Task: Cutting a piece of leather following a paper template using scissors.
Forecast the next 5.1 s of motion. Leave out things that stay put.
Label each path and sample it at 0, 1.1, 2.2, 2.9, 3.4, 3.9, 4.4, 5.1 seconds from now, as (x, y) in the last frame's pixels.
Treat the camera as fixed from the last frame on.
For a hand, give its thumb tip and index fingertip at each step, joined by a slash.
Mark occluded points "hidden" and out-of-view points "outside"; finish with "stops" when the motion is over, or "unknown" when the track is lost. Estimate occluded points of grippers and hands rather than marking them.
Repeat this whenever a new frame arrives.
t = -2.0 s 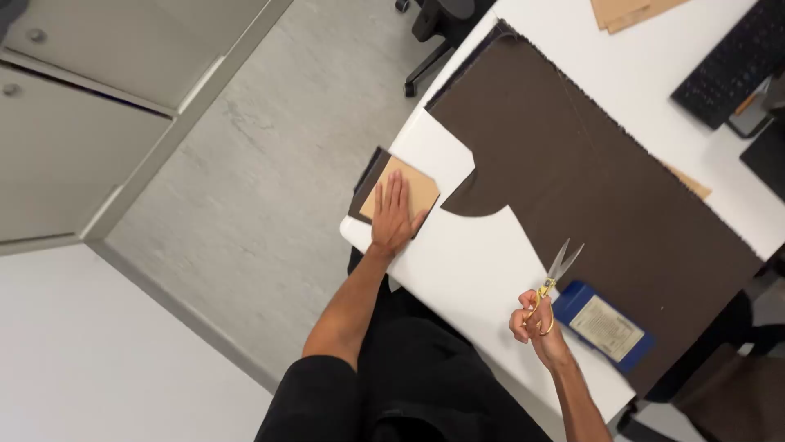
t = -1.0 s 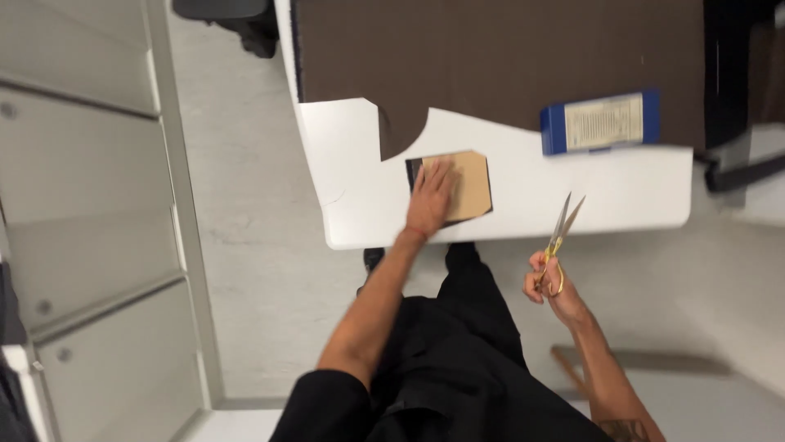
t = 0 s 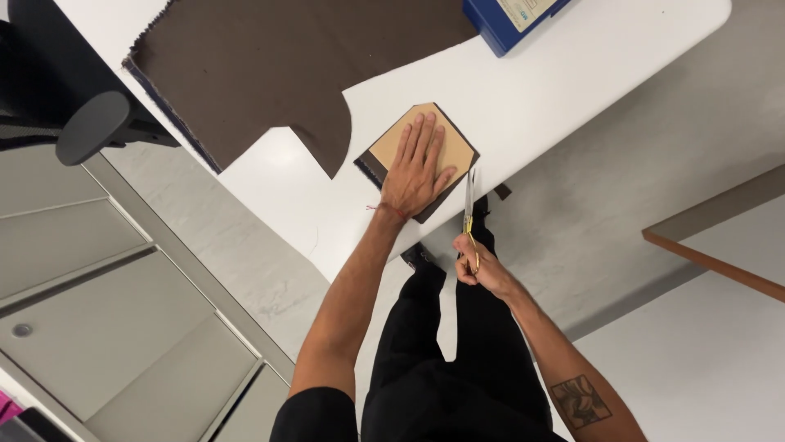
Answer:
gold-handled scissors: (470, 223) (471, 206) (466, 207) (467, 205) (464, 210) stops
left hand: (455, 167)/(439, 125) (463, 180)/(442, 126) (455, 167)/(443, 124) (454, 170)/(442, 126) (452, 169)/(443, 126) (452, 169)/(444, 125) (453, 177)/(459, 158) (455, 177)/(455, 159)
right hand: (463, 238)/(457, 255) (459, 218)/(453, 236) (454, 219)/(446, 236) (453, 217)/(455, 237) (456, 221)/(453, 242) (454, 224)/(452, 244) (458, 222)/(454, 245) (484, 219)/(462, 247)

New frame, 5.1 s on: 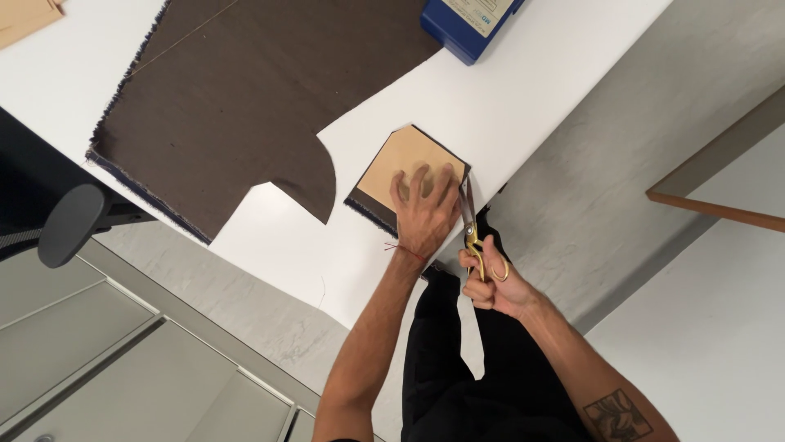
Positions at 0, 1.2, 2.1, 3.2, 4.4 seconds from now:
gold-handled scissors: (472, 232) (466, 226) (468, 222) (471, 211) (473, 203)
right hand: (495, 236)/(478, 268) (451, 240)/(453, 260) (454, 240)/(456, 259) (460, 225)/(455, 245) (462, 218)/(456, 240)

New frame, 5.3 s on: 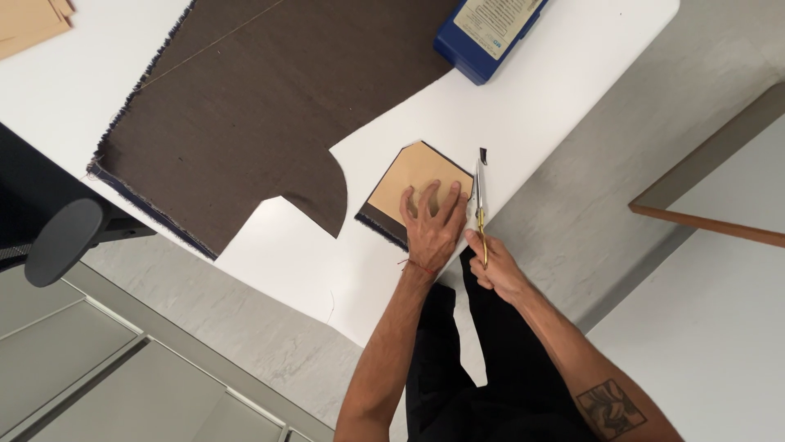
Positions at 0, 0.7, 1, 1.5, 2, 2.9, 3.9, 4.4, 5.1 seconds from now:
gold-handled scissors: (481, 214) (538, 132) (551, 105) (553, 164) (562, 158) (553, 113) (532, 102) (544, 92) outside
blue box with label: (492, 29) (492, 29) (492, 29) (492, 29) (492, 29) (492, 29) (492, 29) (492, 29) outside
small notched leather scrap: (483, 156) (488, 157) (532, 96) stops
left hand: (460, 211)/(462, 194) (468, 211)/(464, 197) (470, 207)/(468, 188) (430, 221)/(416, 215) (456, 211)/(440, 208) (437, 221)/(424, 236) (475, 154)/(472, 142) (471, 153)/(470, 147) (474, 141)/(445, 164)
right hand: (470, 230)/(467, 250) (514, 155)/(509, 166) (530, 137)/(527, 150) (562, 181)/(577, 194) (586, 172)/(603, 174) (575, 109)/(599, 84) (553, 95)/(575, 81) (574, 83)/(594, 66) outside

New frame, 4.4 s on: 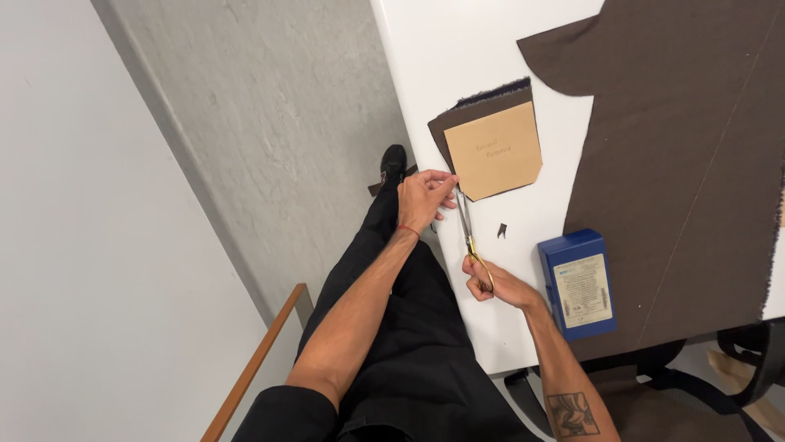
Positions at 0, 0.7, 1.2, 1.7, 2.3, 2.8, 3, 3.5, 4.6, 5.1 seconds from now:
gold-handled scissors: (471, 243) (579, 272) (553, 183) (548, 197) (483, 236) (480, 236) (481, 235) (486, 233) (482, 230) (482, 227)
blue box with label: (579, 285) (574, 263) (542, 185) (523, 165) (537, 179) stops
left hand: (456, 180)/(453, 182) (460, 186)/(452, 158) (466, 188)/(460, 159) (468, 192)/(460, 161) (459, 181)/(458, 179) (467, 187)/(465, 190) (467, 187)/(466, 192) (471, 190)/(470, 193) (463, 192)/(462, 196) (463, 194)/(463, 197)
right hand: (475, 261)/(473, 278) (542, 280)/(597, 269) (508, 196)/(572, 166) (497, 218)/(543, 201) (485, 249)/(483, 267) (479, 251)/(477, 266) (478, 252)/(477, 266) (482, 250)/(486, 267) (477, 249)/(485, 264) (475, 247)/(484, 262)

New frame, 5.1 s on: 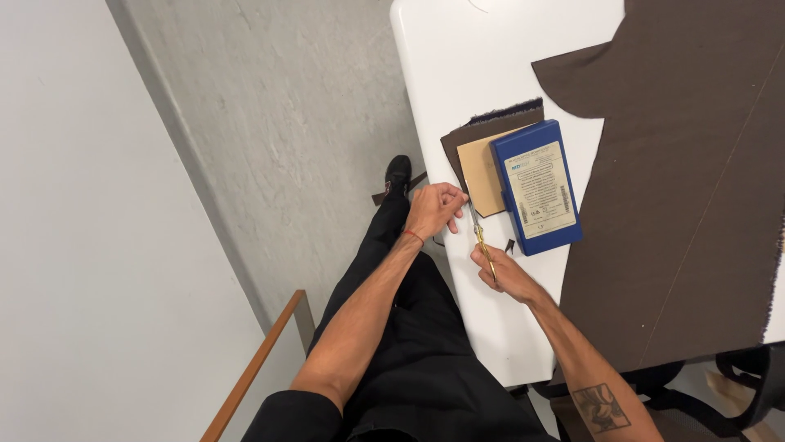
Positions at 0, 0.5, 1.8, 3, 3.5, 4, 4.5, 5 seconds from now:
gold-handled scissors: (480, 232) (481, 231) (479, 220) (481, 209) (479, 197) (479, 190) (479, 175) (479, 165)
right hand: (473, 252)/(480, 267) (475, 248)/(483, 265) (472, 240)/(482, 257) (472, 225)/(486, 242) (473, 218)/(482, 235) (474, 207)/(477, 226) (477, 192)/(473, 214) (477, 181)/(483, 201)

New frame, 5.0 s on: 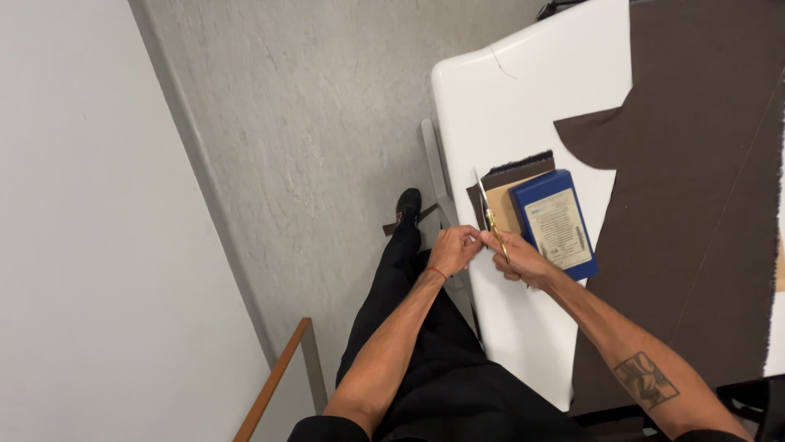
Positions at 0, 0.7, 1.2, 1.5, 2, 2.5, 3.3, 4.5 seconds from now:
gold-handled scissors: (491, 217) (440, 280) (388, 321) (391, 314) (486, 274) (463, 293) (380, 268) (377, 266)
blue box with label: (554, 227) (554, 227) (554, 227) (554, 227) (556, 298) (501, 313) (481, 307) (481, 307)
narrow brown leather strip: (477, 209) (356, 214) hidden hidden hidden hidden hidden hidden
left hand: (483, 242)/(480, 246) (351, 234)/(349, 236) (364, 245)/(355, 243) (423, 260)/(424, 250) (425, 262)/(426, 256) (414, 255)/(418, 247) (411, 226)/(403, 226) (412, 239)/(400, 236)
right hand: (488, 232)/(490, 251) (442, 295)/(432, 311) (388, 329)/(374, 345) (386, 321)/(365, 333) (456, 275)/(515, 274) (441, 301)/(488, 293) (375, 273)/(351, 275) (372, 268)/(352, 269)

